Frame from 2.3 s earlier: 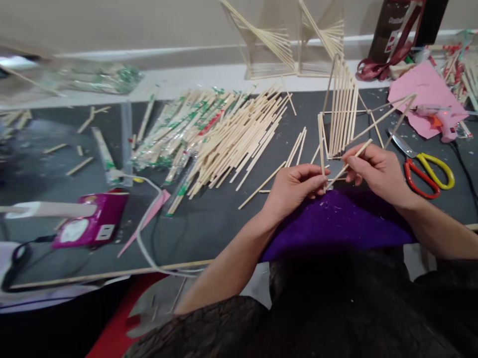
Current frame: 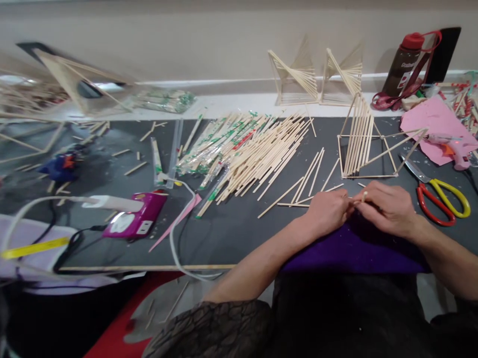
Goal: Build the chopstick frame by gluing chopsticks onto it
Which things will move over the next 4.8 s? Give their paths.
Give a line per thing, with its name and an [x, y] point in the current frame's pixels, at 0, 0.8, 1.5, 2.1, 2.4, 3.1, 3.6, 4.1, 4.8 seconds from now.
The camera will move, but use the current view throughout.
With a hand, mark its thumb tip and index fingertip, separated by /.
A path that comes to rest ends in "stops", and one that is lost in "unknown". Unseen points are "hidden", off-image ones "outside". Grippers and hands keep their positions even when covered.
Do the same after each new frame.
wooden chopstick: [382, 190] [363, 198] [357, 205] [357, 206] [356, 206] [355, 206] [354, 207] [355, 204] [352, 209]
left hand: [353, 207]/[346, 210] [316, 184]/[318, 182] [271, 176]/[279, 173] [274, 176]/[283, 170] [271, 174]/[278, 167] [279, 161]/[280, 164] [276, 163]/[279, 163] [304, 136]/[307, 138] [273, 163]/[279, 164]
right hand: [359, 202]/[358, 209] [365, 188]/[357, 198] [356, 199]/[350, 211] [354, 199]/[349, 211] [352, 200]/[348, 212] [351, 200]/[348, 213] [349, 202]/[347, 214] [350, 198]/[349, 212] [348, 203]/[348, 217]

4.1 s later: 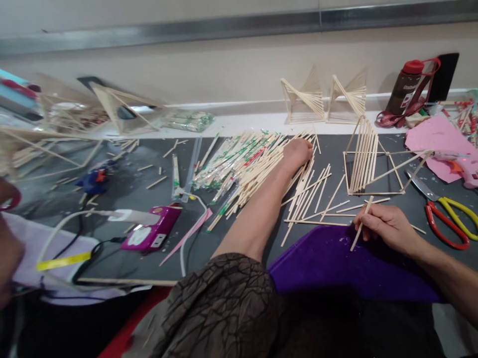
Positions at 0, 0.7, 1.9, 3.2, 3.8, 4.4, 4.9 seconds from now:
wooden chopstick: [361, 223] [359, 228] [359, 228] [388, 198] [397, 213] [396, 213] [400, 219]
wooden chopstick: hidden hidden hidden [375, 206] [385, 192] [382, 194] [380, 197]
left hand: [311, 152]/[314, 154] [281, 179]/[287, 180] [280, 183]/[282, 186] [376, 218]/[376, 220] [385, 218]/[386, 218] [384, 217]/[379, 221] [383, 220]/[381, 222]
right hand: [357, 217]/[356, 231] [355, 222]/[355, 236] [355, 224]/[355, 235] [379, 197]/[373, 200] [390, 211]/[390, 218] [388, 209]/[386, 216] [390, 213]/[386, 218]

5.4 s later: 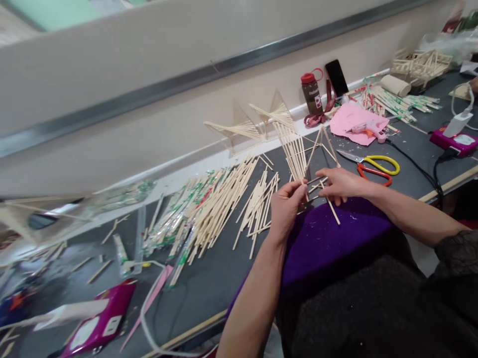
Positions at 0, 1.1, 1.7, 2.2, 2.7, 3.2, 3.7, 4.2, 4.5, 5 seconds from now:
wooden chopstick: [314, 181] [308, 130] [309, 146] [305, 145] [305, 147] [303, 149] stops
left hand: [305, 184]/[306, 182] [309, 169]/[313, 171] [303, 166]/[315, 162] [305, 167]/[318, 160] [306, 165]/[319, 162] [306, 163]/[320, 165] [306, 167]/[320, 165] stops
right hand: [319, 192]/[311, 175] [303, 100]/[308, 103] [304, 124]/[305, 123] [303, 126]/[304, 126] [303, 128]/[303, 128] [302, 132]/[301, 135] [302, 135]/[299, 138] [301, 134]/[299, 138] [300, 134]/[300, 138] [298, 124]/[297, 139]

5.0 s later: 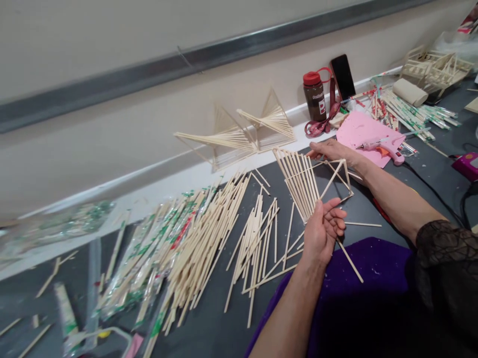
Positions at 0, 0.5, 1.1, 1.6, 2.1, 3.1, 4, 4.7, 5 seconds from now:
left hand: [319, 202]/[338, 202] [320, 199]/[340, 203] [322, 199]/[340, 203] [323, 199]/[342, 203] [323, 198]/[343, 202] [324, 198]/[343, 203] [324, 200]/[343, 203] [326, 197]/[344, 204] [330, 198]/[346, 210]

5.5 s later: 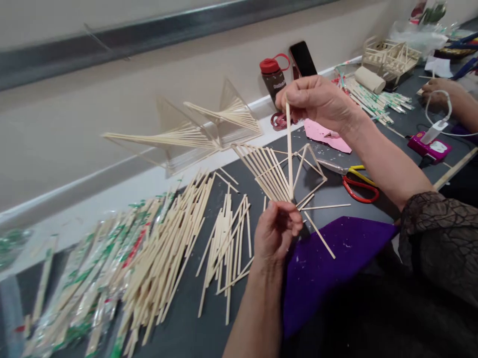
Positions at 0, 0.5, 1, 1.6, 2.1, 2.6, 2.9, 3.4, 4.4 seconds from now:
pink hot glue gun: [349, 132] [349, 132] [349, 132] [349, 132] [347, 130] [357, 107] [367, 99] [346, 164] [341, 168]
wooden chopstick: [290, 149] [292, 216] [300, 227] [279, 210] [296, 220] [301, 215] [298, 216] [294, 218] [301, 218]
left hand: [279, 200]/[293, 210] [295, 213]/[299, 211] [298, 214]/[300, 209] [280, 204]/[283, 201] [297, 207]/[299, 204] [304, 208]/[308, 206] [301, 206]/[305, 203] [291, 208]/[303, 201] [299, 210]/[313, 204]
right hand: [273, 104]/[284, 113] [280, 173]/[286, 178] [335, 103]/[331, 105] [330, 183]/[326, 182] [354, 138]/[356, 136] [358, 127]/[363, 120] [361, 113]/[365, 115] [346, 187]/[340, 186] [338, 183]/[352, 201]

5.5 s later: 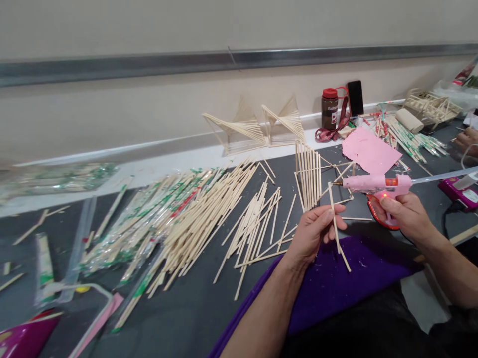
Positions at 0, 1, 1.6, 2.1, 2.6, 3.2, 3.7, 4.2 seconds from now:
pink hot glue gun: [381, 186] [375, 204] [373, 209] [372, 210] [372, 207] [405, 155] [387, 159] [387, 162]
wooden chopstick: [335, 218] [297, 194] [297, 195] [297, 195] [297, 195] [299, 195] [306, 198] [308, 198]
left hand: [337, 209]/[344, 211] [295, 185]/[299, 188] [294, 186]/[297, 188] [294, 186]/[297, 188] [293, 185]/[297, 187] [299, 185]/[301, 190] [307, 188]/[307, 192] [311, 190]/[310, 193]
right hand: [375, 199]/[384, 219] [372, 217]/[369, 227] [370, 222]/[382, 242] [369, 223]/[382, 243] [368, 220]/[380, 240] [403, 155]/[394, 169] [388, 156]/[383, 161] [398, 170]/[394, 172]

